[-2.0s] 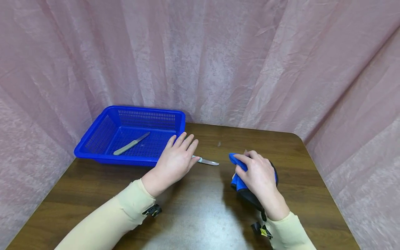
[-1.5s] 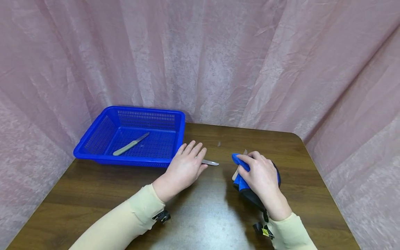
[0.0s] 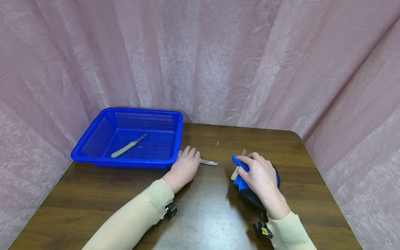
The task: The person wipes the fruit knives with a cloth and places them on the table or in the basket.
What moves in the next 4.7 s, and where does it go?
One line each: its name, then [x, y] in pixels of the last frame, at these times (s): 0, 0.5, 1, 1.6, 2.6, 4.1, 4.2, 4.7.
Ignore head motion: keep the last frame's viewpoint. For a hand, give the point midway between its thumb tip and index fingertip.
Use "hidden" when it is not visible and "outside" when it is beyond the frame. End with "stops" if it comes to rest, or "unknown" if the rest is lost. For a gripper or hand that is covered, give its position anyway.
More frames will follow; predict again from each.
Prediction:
blue and black cloth: [244, 183] [244, 183] [243, 184] [243, 184] [240, 184] [226, 185] [224, 185] [221, 188]
left hand: [195, 158] [192, 161] [190, 162] [191, 163] [191, 165] stops
right hand: [237, 161] [237, 161] [237, 162] [236, 163] [233, 162] [216, 161] [215, 161] [210, 163]

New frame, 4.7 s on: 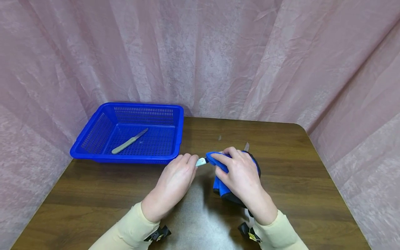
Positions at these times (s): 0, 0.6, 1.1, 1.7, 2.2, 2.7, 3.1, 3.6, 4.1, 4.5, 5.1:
blue and black cloth: [224, 185] [223, 187] [223, 186] [225, 184] [228, 182] [230, 181] [232, 180] [234, 178] [236, 178] [237, 177] [228, 183]
right hand: [213, 160] [211, 162] [211, 162] [214, 160] [218, 157] [221, 156] [223, 154] [225, 153] [228, 152] [229, 151] [217, 157]

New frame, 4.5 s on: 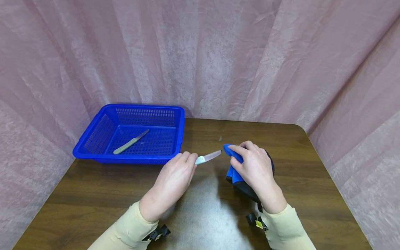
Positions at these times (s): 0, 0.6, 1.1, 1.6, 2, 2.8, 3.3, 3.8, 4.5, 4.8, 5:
blue and black cloth: [238, 176] [228, 182] [223, 185] [224, 186] [226, 184] [231, 180] [233, 179] [235, 177] stops
right hand: [230, 151] [217, 156] [212, 160] [212, 160] [215, 158] [220, 154] [223, 153] [227, 152] stops

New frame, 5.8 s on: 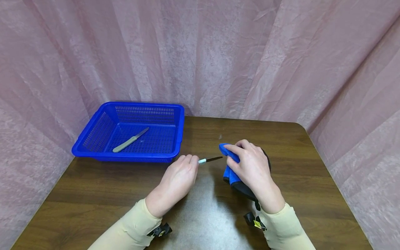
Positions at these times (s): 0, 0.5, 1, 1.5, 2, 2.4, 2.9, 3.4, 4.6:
blue and black cloth: [234, 176] [234, 177] [233, 178] [233, 178] [231, 180] [229, 183] stops
right hand: [225, 150] [224, 151] [223, 151] [223, 152] [220, 153] [217, 156] stops

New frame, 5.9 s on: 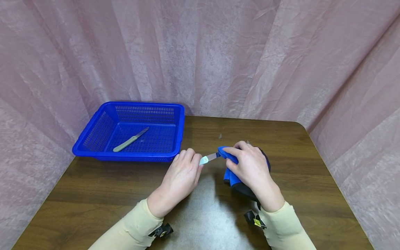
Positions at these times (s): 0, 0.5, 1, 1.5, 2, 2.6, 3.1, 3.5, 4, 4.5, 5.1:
blue and black cloth: [235, 178] [237, 176] [239, 175] [233, 177] [225, 183] [225, 184] [228, 182] [231, 180] [233, 177] [236, 175] [238, 174]
right hand: [224, 153] [228, 151] [231, 150] [223, 151] [214, 157] [214, 158] [217, 155] [220, 153] [223, 151] [227, 149] [231, 148]

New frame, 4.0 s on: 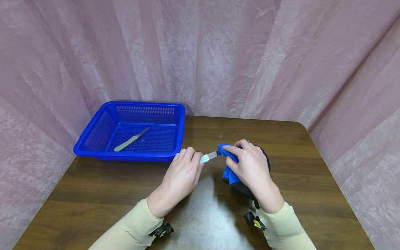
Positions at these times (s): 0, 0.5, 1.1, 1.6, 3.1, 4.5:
fruit knife with pale mint handle: [204, 159] [204, 158] [204, 158] [202, 159] [171, 140] [155, 130]
left hand: [200, 160] [199, 159] [199, 159] [196, 159] [166, 143] [150, 133]
right hand: [224, 151] [227, 149] [232, 148] [234, 149] [226, 149] [215, 152]

